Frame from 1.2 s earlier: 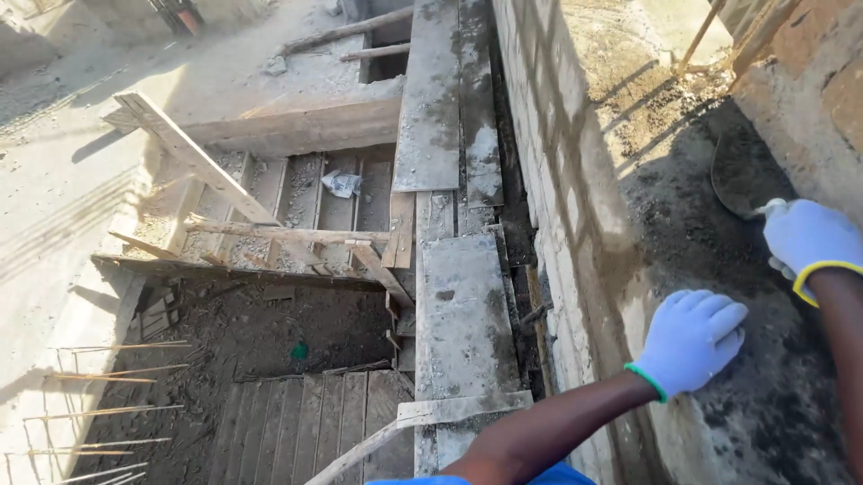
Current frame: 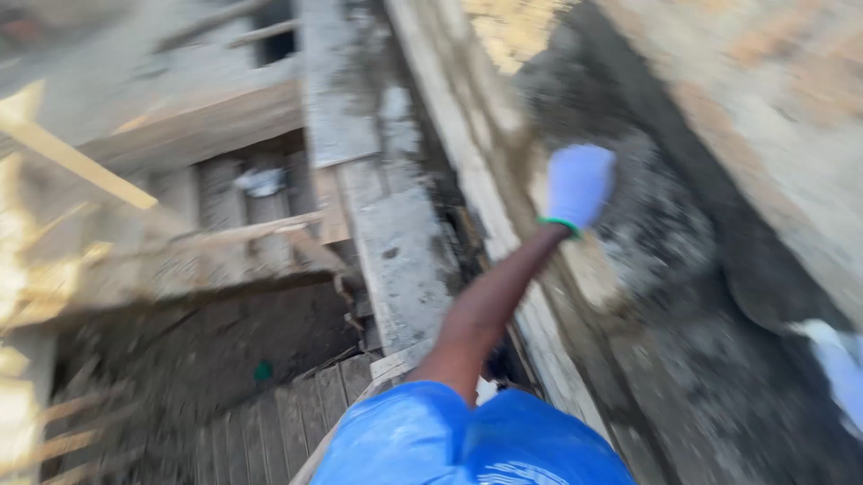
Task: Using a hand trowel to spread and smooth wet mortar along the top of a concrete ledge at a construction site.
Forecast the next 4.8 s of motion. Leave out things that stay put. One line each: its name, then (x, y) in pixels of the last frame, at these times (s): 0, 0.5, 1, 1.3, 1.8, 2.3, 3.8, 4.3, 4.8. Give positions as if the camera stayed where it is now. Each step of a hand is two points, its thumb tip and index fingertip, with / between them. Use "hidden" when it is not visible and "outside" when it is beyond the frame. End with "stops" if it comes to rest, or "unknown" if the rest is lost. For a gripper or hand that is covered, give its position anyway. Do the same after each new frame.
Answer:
metal hand trowel with pale handle: (769, 294) outside outside outside outside outside hidden hidden outside
left hand: (606, 172)/(604, 173) (594, 158)/(599, 155) (612, 172)/(615, 167) (688, 243)/(688, 234) (703, 255)/(702, 239) (701, 254)/(704, 239) unknown
right hand: (814, 336)/(812, 379) outside outside outside outside outside unknown

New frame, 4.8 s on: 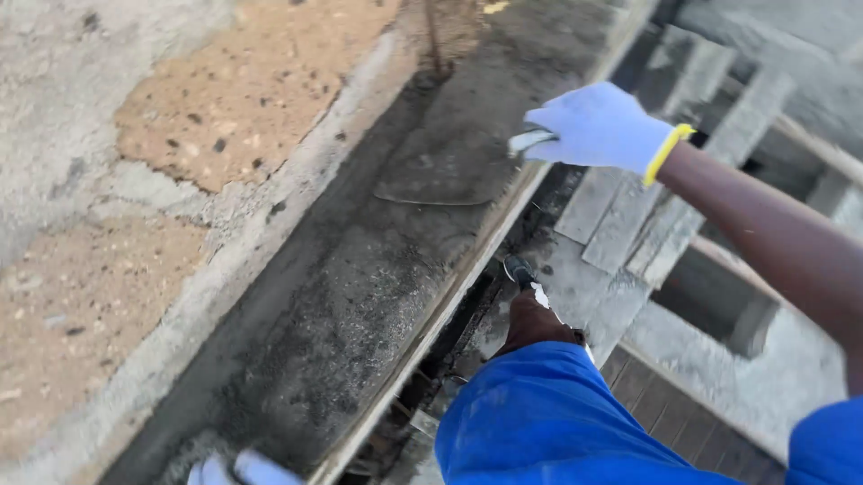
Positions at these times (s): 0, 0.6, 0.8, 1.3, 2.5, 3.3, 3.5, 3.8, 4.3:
metal hand trowel with pale handle: (453, 170) (457, 74) (458, 79) (466, 92) (322, 266) outside outside outside outside
left hand: (254, 432)/(230, 431) (465, 124)/(433, 107) (458, 122)/(431, 115) (483, 111)/(462, 113) (319, 427)/outside (319, 418)/outside (318, 416)/outside (325, 405)/(309, 471) (328, 417)/(308, 480)
right hand: (528, 149)/(549, 134) (495, 27)/(524, 2) (495, 38)/(512, 24) (507, 53)/(512, 35) (371, 221)/(364, 205) (169, 466)/(170, 436) outside outside (253, 468)/(281, 439)

